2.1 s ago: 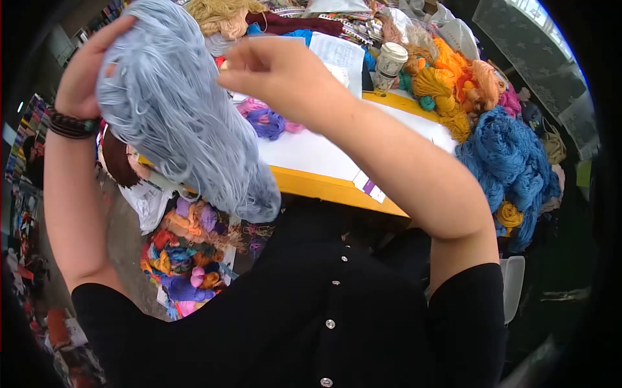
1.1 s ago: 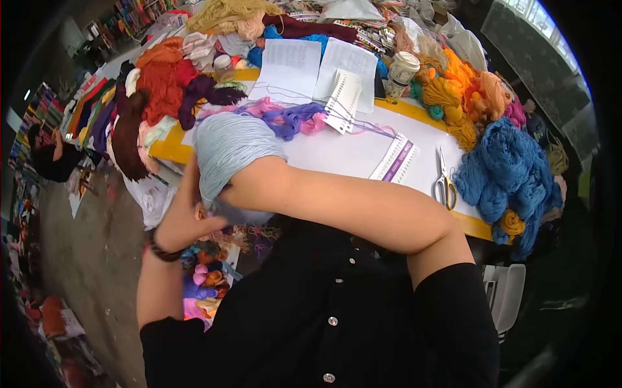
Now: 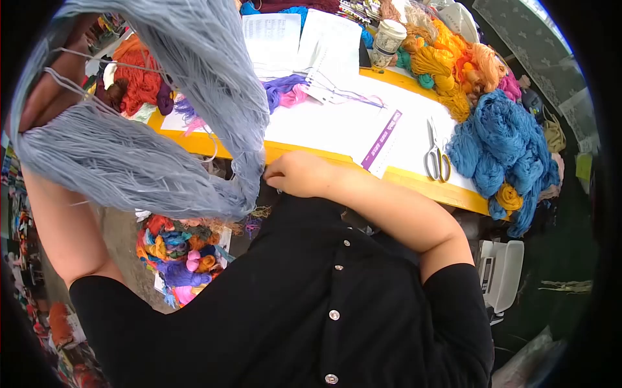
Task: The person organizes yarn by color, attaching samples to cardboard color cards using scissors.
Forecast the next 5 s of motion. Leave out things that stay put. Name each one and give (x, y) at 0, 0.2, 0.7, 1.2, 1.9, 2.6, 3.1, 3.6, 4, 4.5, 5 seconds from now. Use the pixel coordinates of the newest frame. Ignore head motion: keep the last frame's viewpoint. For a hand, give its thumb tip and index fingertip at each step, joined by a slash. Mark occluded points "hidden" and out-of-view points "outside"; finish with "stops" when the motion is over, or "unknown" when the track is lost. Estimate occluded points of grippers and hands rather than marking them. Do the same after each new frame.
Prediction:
light blue yarn skein: (165, 145) (172, 143) (189, 186) (249, 159) (216, 155) (226, 148) (160, 198) (162, 181) (187, 157) (178, 175) (179, 168)
right hand: (271, 183)/(270, 180) (236, 185)/(236, 192) (229, 117)/(225, 99) (225, 169)/(219, 151) (306, 104)/(317, 85) (297, 88)/(315, 73) (275, 213)/(271, 212) (235, 190)/(228, 185) (240, 164)/(245, 139) (236, 179)/(233, 175) (235, 182)/(230, 168)

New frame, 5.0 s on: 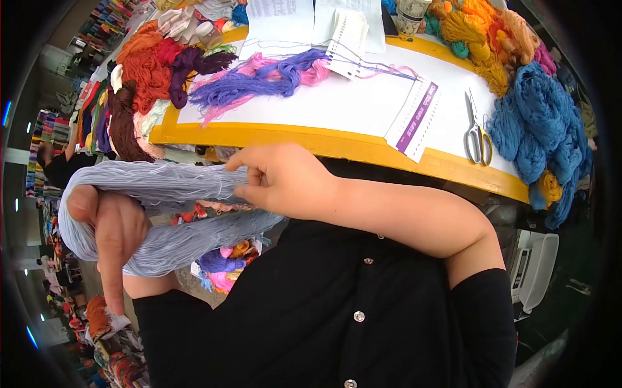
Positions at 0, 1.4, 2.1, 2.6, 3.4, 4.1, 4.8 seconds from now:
light blue yarn skein: (170, 194) (169, 190) (148, 189) (190, 155) (275, 162) (259, 123) (292, 189)
left hand: (65, 192)/(97, 263) (98, 183)/(124, 282) (201, 172)/(207, 152) (91, 186)/(122, 267) (234, 183)/(264, 162) (69, 130)/outside (175, 186)/(192, 160)
right hand: (246, 188)/(240, 172) (240, 179)/(240, 177) (200, 256)/(205, 245) (228, 214)/(226, 212) (237, 168)/(211, 120) (468, 139)/(480, 140) (479, 143)/(478, 146)

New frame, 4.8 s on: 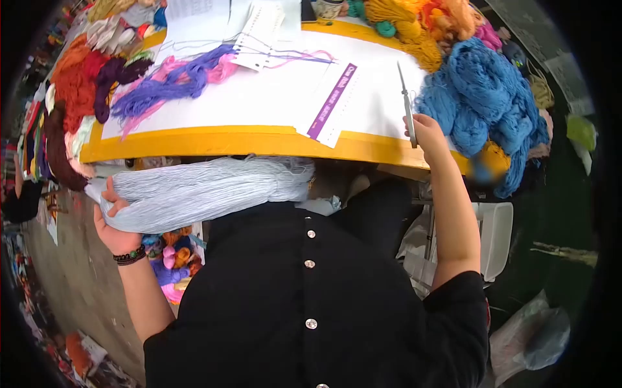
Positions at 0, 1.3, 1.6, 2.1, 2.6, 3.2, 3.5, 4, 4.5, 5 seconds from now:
light blue yarn skein: (204, 192) (220, 197) (219, 198) (222, 197) (222, 195) (222, 196) (201, 195) (138, 185) (151, 177) (163, 181)
scissors: (408, 112) (287, 184) (283, 182) (323, 198) (315, 193) (308, 191) (302, 196) (232, 172) (192, 182) (196, 183)
left hand: (96, 206)/(109, 177) (123, 218)/(126, 193) (124, 217)/(127, 193) (121, 215)/(124, 194) (120, 216)/(123, 194) (119, 214)/(124, 193) (76, 221)/(83, 187) (88, 177)/(103, 160) (133, 173)/(149, 165) (147, 198)/(162, 184)
right hand: (405, 120)/(404, 123) (293, 195)/(309, 204) (289, 194)/(306, 201) (329, 209)/(344, 215) (320, 204)/(333, 213) (317, 204)/(326, 211) (308, 221)/(319, 206) (235, 200)/(256, 182) (198, 186)/(217, 218) (192, 202)/(221, 212)

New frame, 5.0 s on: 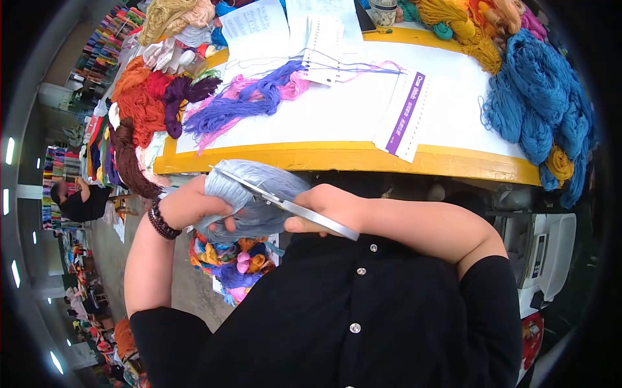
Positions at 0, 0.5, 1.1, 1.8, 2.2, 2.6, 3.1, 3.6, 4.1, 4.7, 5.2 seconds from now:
light blue yarn skein: (248, 199) (251, 201) (254, 205) (131, 184) (138, 146) (190, 202) (292, 217) (278, 183) (292, 173) (296, 177) (300, 175)
scissors: (284, 205) (280, 207) (284, 206) (479, 104) (480, 111) stops
left hand: (232, 215)/(247, 201) (240, 220)/(259, 204) (243, 224)/(260, 213) (67, 162)/(71, 169) unknown
right hand: (279, 221)/(304, 228) (272, 224)/(299, 228) (275, 220)/(305, 231) (477, 114)/(489, 117) (320, 156)/(308, 104) (291, 270)/(278, 264) (296, 262)/(277, 249) (302, 202)/(281, 202) (304, 186)/(285, 181) (311, 192)/(293, 192) (318, 186)/(301, 187)

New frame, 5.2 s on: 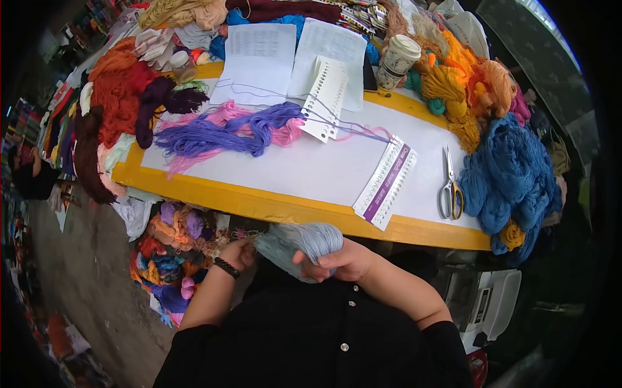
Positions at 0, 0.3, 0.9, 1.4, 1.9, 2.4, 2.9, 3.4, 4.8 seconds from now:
light blue yarn skein: (301, 246) (306, 244) (327, 227) (309, 229) (235, 230) (232, 217) (325, 177) (342, 182) (278, 158)
purple-striped color card with thin thread samples: (386, 182) (386, 182) (386, 182) (386, 182) (386, 182) (387, 183) (389, 181) (387, 190) (427, 155)
left hand: (249, 237)/(250, 240) (194, 235)/(193, 232) (308, 256)/(305, 229) (310, 269)/(320, 261) (247, 232)/(254, 205) (230, 227)/(243, 162) (357, 175)/(358, 162) (384, 179)/(382, 180) (311, 98)/(308, 98)
right hand: (321, 262)/(299, 257) (329, 253)/(301, 248) (348, 206)/(312, 200) (334, 208)/(300, 209) (303, 235)/(292, 230) (385, 174)/(399, 156) (397, 174)/(419, 165) (393, 188)/(411, 176) (342, 107)/(343, 113)

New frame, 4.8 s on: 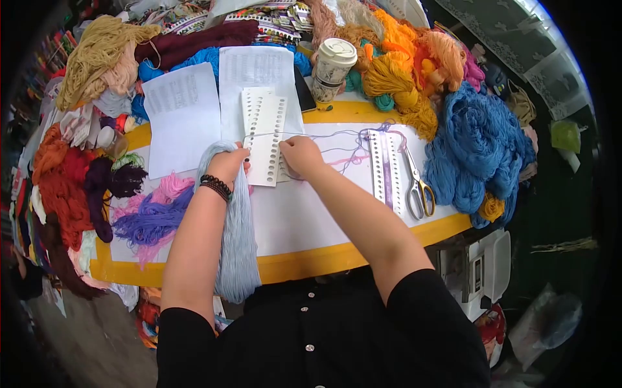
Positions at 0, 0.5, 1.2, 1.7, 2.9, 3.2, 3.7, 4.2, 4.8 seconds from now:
light blue yarn skein: (233, 223) (201, 241) (164, 316) (226, 325) (235, 303) (231, 304) (236, 305) stops
purple-striped color card with thin thread samples: (386, 170) (388, 161) (385, 184) stops
stack of color cards with purple and pink yarn attached: (264, 136) (163, 134) (268, 251) (270, 246) stops
left hand: (246, 148)/(244, 146) (187, 184)/(186, 192) (129, 303)/(116, 278) (249, 323)/(246, 293) (263, 298)/(263, 276) (255, 299)/(253, 273) (263, 303)/(260, 276) stops
right hand: (282, 145)/(286, 148) (342, 141)/(350, 133) (279, 251)/(282, 237) (262, 319)/(260, 315) (269, 292)/(263, 295) (273, 281)/(272, 288) (267, 295)/(263, 298) (267, 289)/(267, 294) (266, 298)/(260, 301)

